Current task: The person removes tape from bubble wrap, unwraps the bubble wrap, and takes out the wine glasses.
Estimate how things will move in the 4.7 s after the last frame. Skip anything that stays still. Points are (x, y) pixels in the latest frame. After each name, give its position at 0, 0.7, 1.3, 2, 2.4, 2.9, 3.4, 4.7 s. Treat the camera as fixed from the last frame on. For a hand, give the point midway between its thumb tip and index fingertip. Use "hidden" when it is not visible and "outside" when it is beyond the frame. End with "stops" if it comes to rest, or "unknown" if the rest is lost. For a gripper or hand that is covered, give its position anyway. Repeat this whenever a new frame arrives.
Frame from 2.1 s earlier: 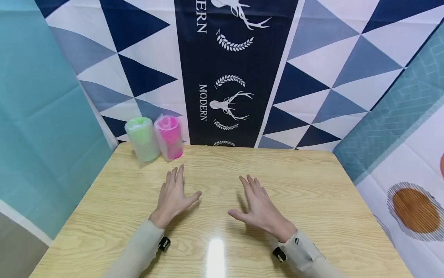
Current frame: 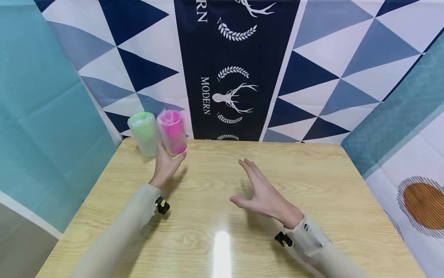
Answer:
pink plastic cup: (173, 131) (173, 131) (173, 130) (176, 129) (176, 129) (179, 131) (186, 139) (201, 158)
clear bubble wrap sheet: (172, 132) (172, 132) (172, 130) (175, 129) (175, 129) (178, 131) (185, 139) (201, 158)
left hand: (180, 145) (177, 136) (178, 135) (181, 131) (179, 128) (183, 131) (189, 139) (201, 158)

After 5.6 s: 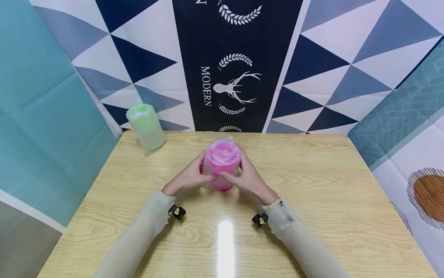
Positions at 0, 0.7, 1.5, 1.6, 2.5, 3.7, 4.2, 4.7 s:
pink plastic cup: (223, 164) (225, 168) (228, 171) stops
clear bubble wrap sheet: (222, 163) (224, 167) (228, 170) stops
left hand: (224, 161) (226, 166) (229, 168) (230, 169) (223, 163) (243, 177) (242, 178) (238, 176)
right hand: (233, 158) (235, 162) (234, 169) (234, 170) (233, 170) (235, 174) stops

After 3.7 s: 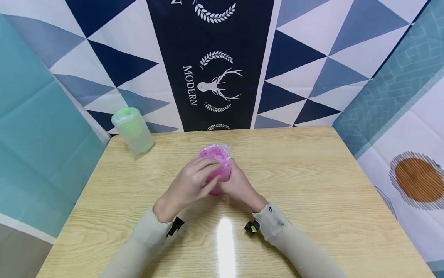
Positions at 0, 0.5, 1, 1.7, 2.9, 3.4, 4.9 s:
pink plastic cup: (215, 168) (215, 167) (215, 168) (217, 167) (222, 178) stops
clear bubble wrap sheet: (216, 164) (216, 164) (216, 164) (218, 165) (222, 176) stops
right hand: (223, 170) (224, 170) (223, 172) (224, 170) (235, 177) (241, 173) (241, 173)

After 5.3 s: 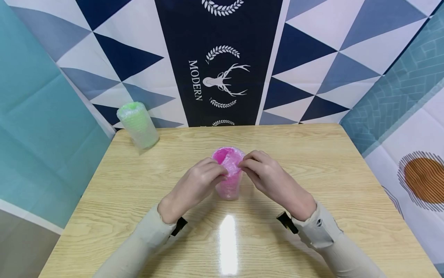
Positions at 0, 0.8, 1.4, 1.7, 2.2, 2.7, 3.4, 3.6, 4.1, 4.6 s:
right hand: (247, 169) (256, 167) (260, 166) (260, 164) (261, 164) (255, 162) (251, 163) (250, 164) (250, 167) unknown

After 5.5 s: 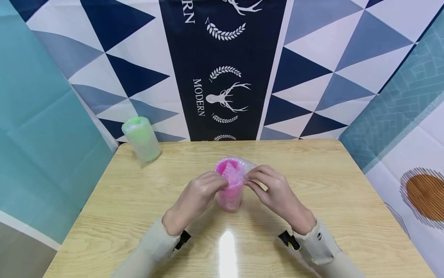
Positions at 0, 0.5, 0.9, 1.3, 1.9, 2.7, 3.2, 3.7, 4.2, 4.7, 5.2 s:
right hand: (252, 182) (251, 181) (250, 181) (255, 180) (268, 181) (273, 172) (263, 173) (241, 181) (247, 181) (252, 180) (258, 179)

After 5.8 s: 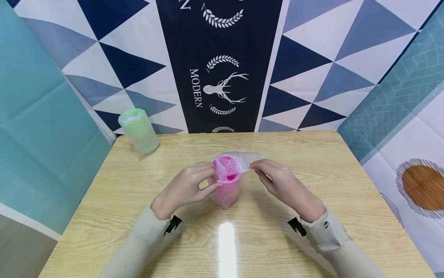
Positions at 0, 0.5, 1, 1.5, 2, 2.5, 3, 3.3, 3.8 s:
pink plastic cup: (225, 180) (225, 179) (222, 179) (221, 180) (218, 181) (216, 182) stops
left hand: (227, 183) (228, 176) (234, 187) (229, 186) (221, 183) (216, 184) (211, 183) (212, 179) (218, 182)
right hand: (260, 170) (255, 174) (251, 178) (255, 178) (262, 174) (267, 174) (271, 174) (270, 176) (268, 178)

